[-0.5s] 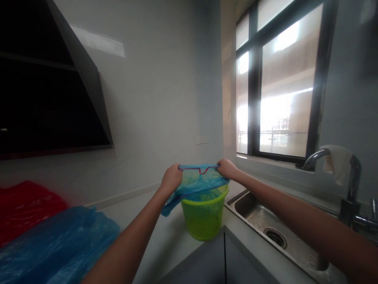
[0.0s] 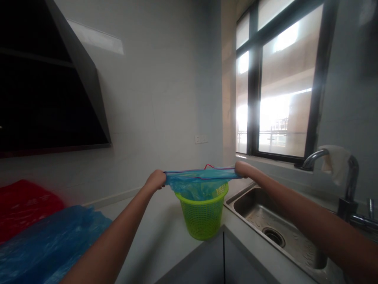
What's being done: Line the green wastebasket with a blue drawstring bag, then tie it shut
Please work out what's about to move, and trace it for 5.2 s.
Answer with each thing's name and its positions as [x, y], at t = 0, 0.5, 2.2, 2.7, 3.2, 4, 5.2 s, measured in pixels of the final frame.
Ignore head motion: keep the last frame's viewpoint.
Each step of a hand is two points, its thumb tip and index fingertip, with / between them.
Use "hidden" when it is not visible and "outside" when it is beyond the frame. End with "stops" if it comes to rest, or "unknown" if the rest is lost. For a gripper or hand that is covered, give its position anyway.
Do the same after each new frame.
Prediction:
blue drawstring bag: [201, 185] [203, 181] [205, 188] [206, 189] [206, 191] [206, 188] [202, 189]
left hand: [166, 178]/[168, 180] [167, 181]/[170, 182] [189, 182]/[186, 185] unknown

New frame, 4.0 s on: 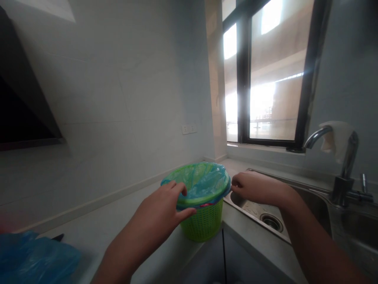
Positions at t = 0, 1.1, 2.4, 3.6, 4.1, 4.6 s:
blue drawstring bag: [200, 185] [195, 186] [196, 180] [191, 185] stops
left hand: [193, 209]/[185, 200] [158, 178]/[160, 181] [176, 174]/[177, 177] [161, 174]/[157, 178] [171, 179]/[168, 176] unknown
right hand: [230, 191]/[240, 197] [230, 189]/[237, 197] [220, 170]/[225, 173] [226, 170]/[225, 175] [223, 180]/[232, 184] [218, 170]/[227, 173]

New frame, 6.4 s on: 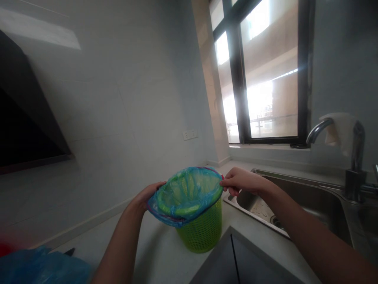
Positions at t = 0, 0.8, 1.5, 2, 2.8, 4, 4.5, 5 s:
blue drawstring bag: [188, 196] [189, 198] [185, 192] [194, 192] [196, 191] [194, 194] [191, 188] [188, 185]
left hand: [171, 185]/[174, 186] [176, 188]/[177, 188] [157, 173]/[151, 159] [175, 174]/[176, 168] unknown
right hand: [218, 184]/[226, 192] [213, 174]/[218, 175] [212, 174]/[213, 178] [225, 158]/[228, 164] [207, 157]/[208, 158] [201, 161]/[201, 164] [206, 164]/[204, 157] [207, 162]/[211, 156]

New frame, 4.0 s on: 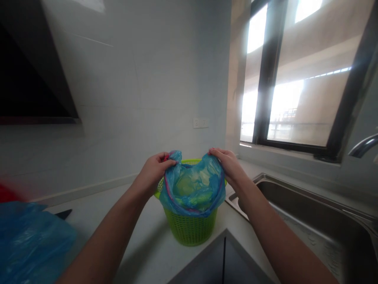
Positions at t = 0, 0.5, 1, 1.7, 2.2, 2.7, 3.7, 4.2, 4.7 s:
blue drawstring bag: [193, 187] [192, 180] [189, 174] [185, 176] [188, 180] [188, 177] [184, 176] [188, 188] [189, 189]
left hand: [179, 163]/[178, 159] [171, 167]/[178, 154] [159, 153]/[162, 149] [161, 164]/[151, 144] [166, 152]/[165, 146] [162, 160]/[147, 133] [152, 147]/[144, 140] [166, 150]/[169, 151] [198, 156]/[198, 156]
right hand: [209, 151]/[208, 155] [214, 156]/[213, 147] [215, 154]/[221, 148] [211, 153]/[214, 145] [215, 147]/[212, 152] [212, 153]/[213, 150] [222, 146]/[224, 148] [208, 154]/[209, 157] [198, 161]/[197, 170]

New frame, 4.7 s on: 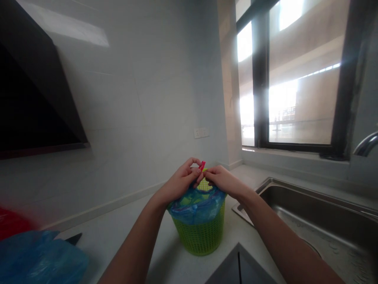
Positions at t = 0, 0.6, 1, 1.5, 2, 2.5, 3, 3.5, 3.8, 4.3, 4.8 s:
blue drawstring bag: [197, 205] [198, 209] [199, 208] [198, 206] [199, 205] [196, 202] [194, 199] [195, 194] [188, 183] [193, 187] [198, 190]
left hand: [202, 170]/[202, 170] [201, 172]/[201, 173] [204, 176]/[202, 173] [201, 174]/[201, 177] [206, 179]/[204, 172] [198, 170]/[195, 169] [199, 176]/[199, 177] [192, 171]/[190, 167] [167, 168]/[160, 165] [180, 167]/[176, 164] [199, 173]/[198, 172]
right hand: [203, 174]/[203, 184] [202, 182]/[201, 189] [202, 180]/[202, 187] [203, 173]/[204, 182] [204, 171]/[206, 170] [204, 183]/[206, 180] [201, 179]/[195, 173] [207, 169]/[209, 175] [218, 163]/[221, 163] [219, 162]/[222, 161] [206, 167]/[205, 170]

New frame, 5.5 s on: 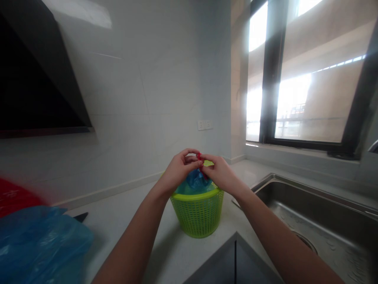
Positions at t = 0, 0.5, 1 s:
blue drawstring bag: [196, 183] [195, 177] [193, 157]
left hand: [205, 163]/[201, 154] [201, 155]/[200, 140] [186, 109]/[181, 98]
right hand: [201, 167]/[194, 160] [193, 174]/[202, 165] [218, 154]/[216, 150]

